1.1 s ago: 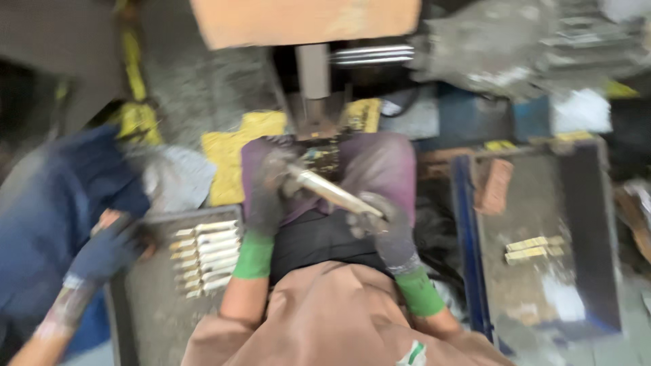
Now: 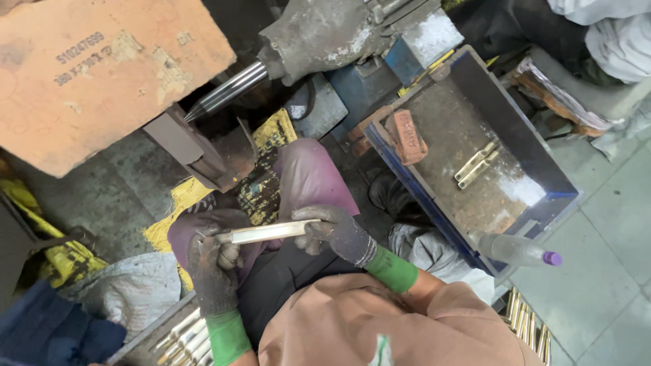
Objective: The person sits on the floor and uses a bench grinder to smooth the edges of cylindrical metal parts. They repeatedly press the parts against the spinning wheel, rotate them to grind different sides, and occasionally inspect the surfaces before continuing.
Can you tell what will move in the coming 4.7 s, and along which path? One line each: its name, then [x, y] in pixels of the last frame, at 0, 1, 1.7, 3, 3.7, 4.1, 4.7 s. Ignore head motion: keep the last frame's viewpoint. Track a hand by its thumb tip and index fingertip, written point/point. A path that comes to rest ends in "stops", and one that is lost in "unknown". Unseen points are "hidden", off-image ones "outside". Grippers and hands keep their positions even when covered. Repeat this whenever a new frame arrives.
shiny brass metal handle part: [269, 233] [265, 240] [258, 241] [263, 245] [268, 227] [261, 229] [270, 216]
left hand: [209, 238]/[214, 230] [215, 244]/[222, 237] [210, 245]/[212, 233] [212, 250]/[217, 240] [221, 233]/[228, 223] [214, 234]/[220, 222] [209, 234]/[221, 220]
right hand: [309, 225]/[296, 215] [302, 229]/[289, 222] [298, 228]/[287, 218] [296, 235]/[285, 223] [300, 213]/[293, 202] [293, 215]/[286, 204] [313, 198]/[300, 191]

